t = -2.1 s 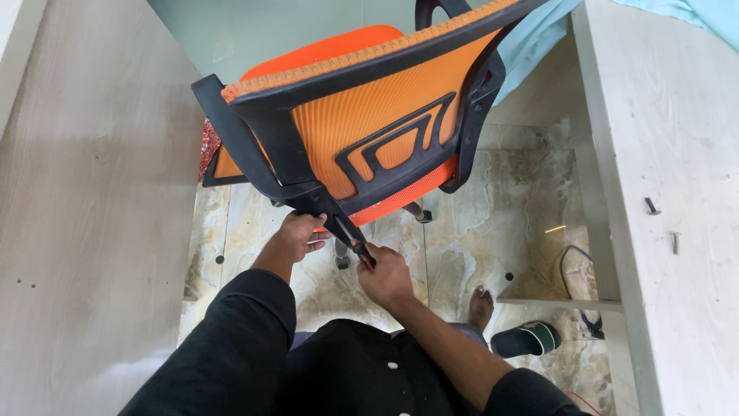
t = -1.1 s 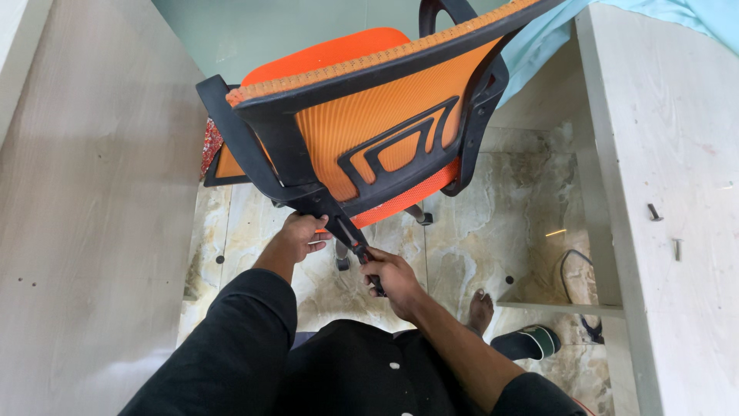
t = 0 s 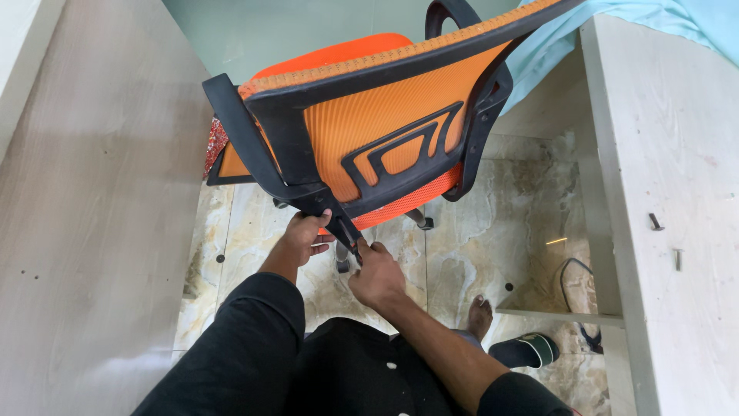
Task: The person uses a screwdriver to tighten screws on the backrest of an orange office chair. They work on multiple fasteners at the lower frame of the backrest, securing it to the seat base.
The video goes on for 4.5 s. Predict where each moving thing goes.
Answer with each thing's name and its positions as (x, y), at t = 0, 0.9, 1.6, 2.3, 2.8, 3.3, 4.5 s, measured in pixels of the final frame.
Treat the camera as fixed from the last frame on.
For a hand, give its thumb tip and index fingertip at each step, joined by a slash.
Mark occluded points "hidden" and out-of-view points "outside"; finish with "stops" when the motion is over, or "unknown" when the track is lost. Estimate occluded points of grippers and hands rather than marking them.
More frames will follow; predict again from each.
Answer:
red and black screwdriver: (357, 251) (355, 238) (341, 229) (340, 227) (384, 251) (376, 255) (373, 254)
left hand: (330, 211)/(323, 214) (309, 183)/(328, 203) (310, 182)/(327, 206) (311, 184)/(327, 209) (330, 215)/(325, 213) (337, 215)/(319, 213) (337, 212)/(331, 216)
right hand: (360, 274)/(360, 242) (357, 259)/(359, 228) (341, 247)/(338, 226) (349, 251)/(348, 218) (382, 269)/(381, 249) (378, 275)/(380, 247) (371, 273)/(377, 245)

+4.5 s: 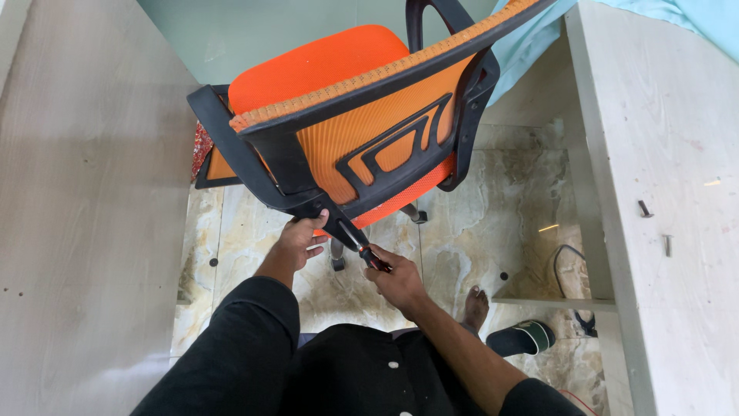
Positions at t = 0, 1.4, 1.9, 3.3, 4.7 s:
red and black screwdriver: (366, 253) (355, 254) (349, 254) (350, 253) (347, 260)
right hand: (366, 273)/(370, 244) (350, 267)/(345, 266) (350, 276)/(357, 261) (344, 259)/(341, 261) (341, 285)/(338, 271)

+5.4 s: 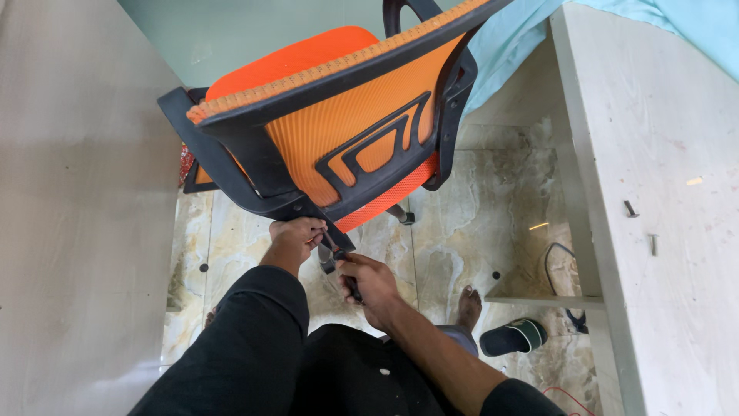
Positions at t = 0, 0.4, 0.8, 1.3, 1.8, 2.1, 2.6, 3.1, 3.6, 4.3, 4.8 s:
left hand: (322, 220)/(314, 221) (312, 230)/(293, 221) (305, 236)/(289, 220) (317, 227)/(311, 222) (323, 223)/(318, 220) (322, 222)/(319, 221) (321, 223)/(318, 223) (321, 223)/(317, 222) (318, 222)/(318, 221) (321, 222)/(317, 220) (324, 224)/(316, 224)
right hand: (337, 266)/(332, 263) (335, 267)/(336, 264) (339, 272)/(334, 255) (335, 270)/(339, 260) (340, 272)/(346, 250) (341, 269)/(341, 256) (341, 269)/(340, 254) (339, 271)/(347, 246) (335, 264)/(343, 246) (341, 269)/(344, 248) (347, 263)/(340, 269)

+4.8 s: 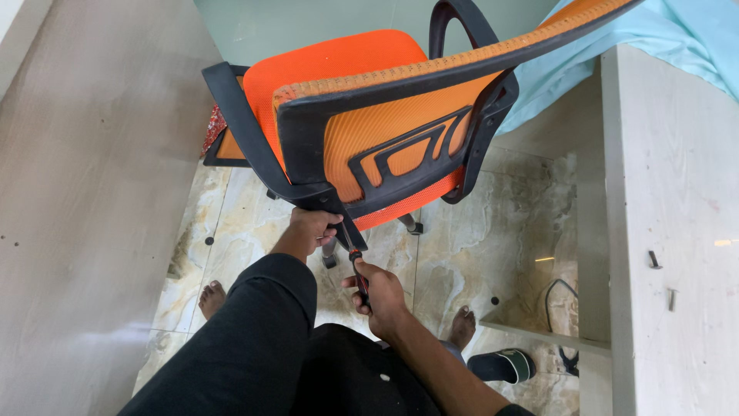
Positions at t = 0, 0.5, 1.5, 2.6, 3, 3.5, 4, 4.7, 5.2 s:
orange office chair: (376, 131) (376, 129) (376, 124) (370, 138) (356, 130) (344, 125) stops
red and black screwdriver: (356, 261) (354, 252) (352, 254) (443, 194) (433, 202) (438, 230) (451, 216) (429, 188) (425, 181)
dark metal screw: (654, 260) (654, 260) (654, 260) (654, 260) (654, 260) (654, 260) (654, 260) (654, 260) (683, 242)
left hand: (340, 220)/(332, 219) (340, 216)/(337, 215) (337, 215)/(335, 216) (351, 176)/(288, 199) (304, 154)/(262, 170) (404, 197)/(395, 169) (468, 230)/(461, 225) (438, 197)/(430, 197) (434, 192)/(429, 193)
right hand: (359, 262)/(351, 268) (349, 263)/(360, 253) (357, 256)/(346, 250) (431, 208)/(432, 204) (419, 212)/(421, 215) (439, 248)/(441, 254) (435, 239)/(425, 235) (637, 243)/(664, 244) (657, 244)/(666, 257)

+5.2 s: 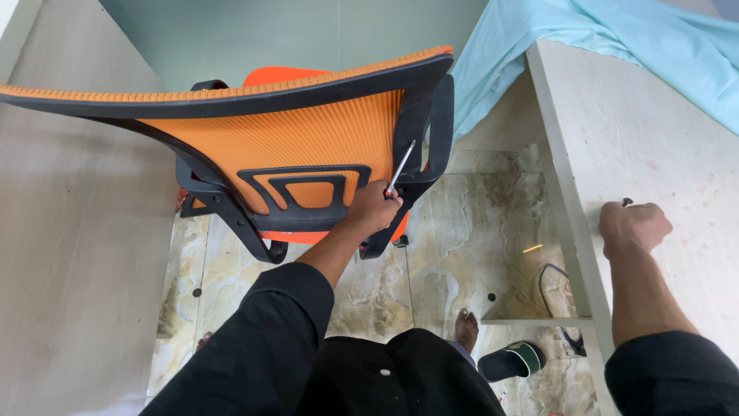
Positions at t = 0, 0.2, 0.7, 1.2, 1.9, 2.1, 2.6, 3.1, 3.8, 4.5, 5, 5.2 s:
red and black screwdriver: (389, 192) (389, 191) (381, 193) (373, 209) (348, 183) (346, 185) (355, 219) (351, 223) (343, 224) (341, 223) (343, 215) (335, 196)
dark metal screw: (627, 202) (613, 194) (546, 202) (477, 212) (406, 223) (402, 225) (393, 223) (401, 221) (413, 218) stops
left hand: (399, 200)/(395, 202) (399, 200)/(393, 203) (391, 202)/(386, 203) (387, 218)/(386, 216) (348, 198)/(353, 178) (345, 198)/(351, 182) (355, 232)/(358, 217) (349, 235)/(355, 219) (341, 237)/(347, 222) (339, 233)/(344, 221) (343, 227)/(347, 216) (336, 208)/(329, 180)
right hand: (612, 210)/(624, 221) (613, 199)/(628, 207) (605, 196)/(596, 190) (458, 210)/(457, 201) (391, 229)/(393, 224) (394, 229)/(392, 226) (388, 225)/(390, 220) (393, 215)/(392, 213) (397, 215)/(402, 217) (399, 212)/(408, 203) (398, 214)/(404, 208) (394, 217)/(402, 214)

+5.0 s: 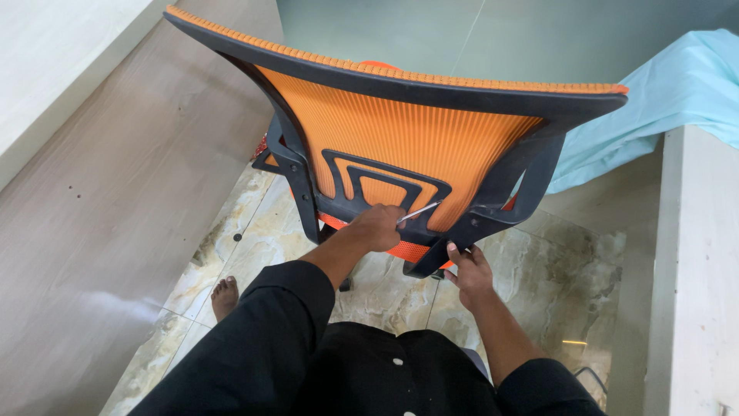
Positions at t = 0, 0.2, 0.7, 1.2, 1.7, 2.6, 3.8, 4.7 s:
red and black screwdriver: (396, 223) (397, 202) (324, 201) (346, 187) (327, 170) (341, 170) (342, 167) (346, 175)
left hand: (391, 235)/(400, 226) (393, 214)/(397, 184) (343, 190)/(343, 182) (358, 165)/(363, 172) (332, 143)/(339, 153) (357, 159)/(356, 160) stops
right hand: (450, 245)/(458, 241) (444, 246)/(453, 246) (439, 248)/(447, 247) (441, 247)/(442, 248) (438, 248)/(445, 248) (447, 243)/(451, 241) (447, 247)/(445, 245) (455, 244)/(454, 244)

